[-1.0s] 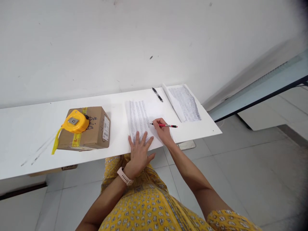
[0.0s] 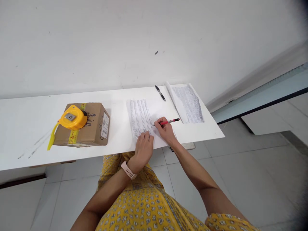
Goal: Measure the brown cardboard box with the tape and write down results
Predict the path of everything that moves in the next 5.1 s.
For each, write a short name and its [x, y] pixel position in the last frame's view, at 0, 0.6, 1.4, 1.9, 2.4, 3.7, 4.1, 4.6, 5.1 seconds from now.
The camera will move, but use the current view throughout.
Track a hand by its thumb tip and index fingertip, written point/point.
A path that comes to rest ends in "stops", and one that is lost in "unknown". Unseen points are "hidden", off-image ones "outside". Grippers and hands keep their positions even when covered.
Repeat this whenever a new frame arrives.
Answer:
yellow tape measure: [73, 118] [73, 118] [73, 118] [73, 118] [73, 118] [73, 118] [71, 127] [80, 180] [67, 184]
red and black pen: [167, 122] [164, 124] [164, 123] [165, 123] [165, 123] [151, 131] [140, 142] stops
left hand: [151, 141]/[151, 139] [151, 143]/[155, 134] [151, 143]/[155, 134] [150, 143]/[155, 134] [151, 142]/[155, 134] [113, 137]/[116, 126] [82, 132]/[54, 117] [81, 194]/[70, 162] [37, 200]/[66, 170]
right hand: [155, 122]/[157, 124] [154, 124]/[159, 128] [154, 125]/[159, 128] [155, 125]/[159, 128] [155, 125]/[160, 128] [158, 127]/[151, 121] [158, 125]/[155, 118] [79, 170]/[87, 163] [64, 103]/[76, 109]

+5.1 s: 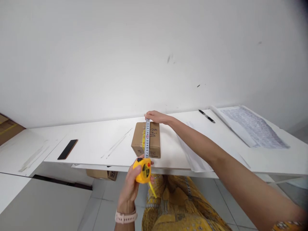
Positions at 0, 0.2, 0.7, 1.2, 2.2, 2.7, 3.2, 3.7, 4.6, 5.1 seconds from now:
brown cardboard box: [146, 139] [146, 139] [146, 139] [146, 139] [146, 139] [146, 139] [148, 141] [167, 143] [166, 139] [165, 135]
yellow tape measure: [143, 170] [144, 163] [144, 168] [114, 147] [124, 145] [139, 184] [131, 162] [148, 163] [174, 166] [171, 167]
left hand: [141, 165]/[147, 157] [141, 155]/[147, 153] [140, 159]/[147, 157] [112, 146]/[121, 137] [126, 149]/[132, 139] [134, 196]/[146, 174] [132, 161]/[131, 152] [151, 165]/[149, 151] [178, 166]/[175, 155] [176, 169]/[172, 157]
right hand: [143, 116]/[148, 120] [141, 117]/[149, 120] [143, 120]/[152, 122] [157, 128]/[163, 132] [157, 140]/[163, 146] [159, 145]/[158, 151] [160, 148]/[159, 134] [179, 129]/[174, 126] [178, 125]/[166, 121] [177, 119]/[167, 117]

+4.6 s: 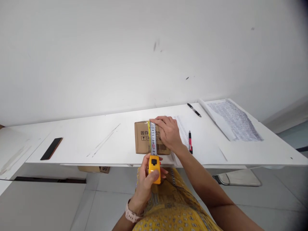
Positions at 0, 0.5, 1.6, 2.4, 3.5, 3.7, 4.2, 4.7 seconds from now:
brown cardboard box: [151, 137] [151, 132] [139, 131] stops
yellow tape measure: [154, 168] [152, 169] [173, 180] [182, 130] [178, 130] stops
red and black pen: [190, 142] [190, 142] [190, 142] [209, 140] [210, 136] stops
left hand: [157, 169]/[156, 157] [156, 172]/[155, 157] [178, 194]/[168, 156] [182, 135]/[182, 124] [194, 157]/[200, 148] [194, 157]/[200, 148] stops
right hand: [161, 124]/[149, 121] [161, 118]/[151, 116] [185, 163]/[180, 157] [211, 138]/[204, 135] [195, 136]/[201, 141] stops

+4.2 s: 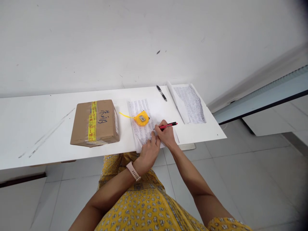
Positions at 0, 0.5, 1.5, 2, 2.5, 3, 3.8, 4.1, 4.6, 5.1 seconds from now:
yellow tape measure: [141, 119] [141, 119] [141, 119] [141, 119] [141, 119] [141, 119] [141, 119] [139, 119] [133, 157] [87, 192]
red and black pen: [166, 126] [166, 125] [167, 125] [166, 125] [167, 125] [168, 125] [160, 125] [158, 126] [152, 129] [152, 129]
left hand: [152, 145]/[158, 136] [153, 144]/[157, 135] [153, 144]/[157, 136] [153, 144]/[157, 135] [153, 144]/[158, 135] [153, 145]/[157, 135] [147, 150]/[156, 138] [141, 157]/[146, 145] [135, 166]/[124, 148] [83, 212]/[90, 168]
right hand: [156, 125]/[160, 130] [157, 126]/[160, 130] [157, 125]/[161, 129] [157, 125]/[161, 129] [157, 125]/[162, 129] [158, 125]/[162, 129] [166, 126]/[159, 120] [140, 123]/[142, 113] [130, 165]/[130, 146] [108, 182]/[107, 169]

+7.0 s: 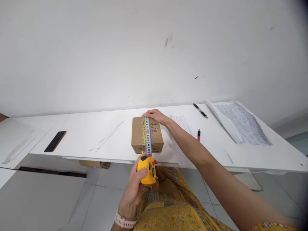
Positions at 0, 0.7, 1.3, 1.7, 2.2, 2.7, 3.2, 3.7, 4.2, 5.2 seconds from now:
brown cardboard box: [147, 135] [147, 135] [147, 135] [147, 135] [147, 134] [144, 129] [144, 125] [144, 123] [145, 123] [143, 126]
yellow tape measure: [147, 170] [113, 135] [121, 135] [120, 141] [123, 174] [122, 147] [138, 145] [145, 149] [145, 147] [156, 175]
left hand: [146, 167]/[148, 154] [110, 130]/[122, 128] [117, 133]/[129, 128] [117, 144]/[130, 132] [117, 179]/[130, 160] [119, 148]/[125, 137] [136, 144]/[142, 136] [147, 149]/[146, 139] [146, 148]/[146, 139] [154, 180]/[161, 161]
right hand: [144, 115]/[145, 118] [161, 141]/[162, 143] [158, 141]/[161, 139] [159, 142]/[161, 143] [157, 149]/[155, 132] [150, 129]/[150, 121] [152, 114]/[146, 107] [151, 112]/[143, 110] [152, 112]/[144, 110] [190, 143]/[177, 135]

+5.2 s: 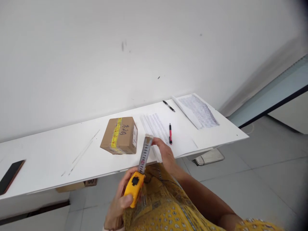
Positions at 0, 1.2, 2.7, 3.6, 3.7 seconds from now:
yellow tape measure: [134, 187] [163, 147] stops
red and black pen: [170, 133] [183, 129] [184, 136] stops
left hand: [129, 197]/[138, 170] [168, 149]/[160, 140] [171, 152]/[161, 141] stops
right hand: [158, 145]/[147, 140] [182, 127]/[176, 125] [174, 136]/[178, 139] stops

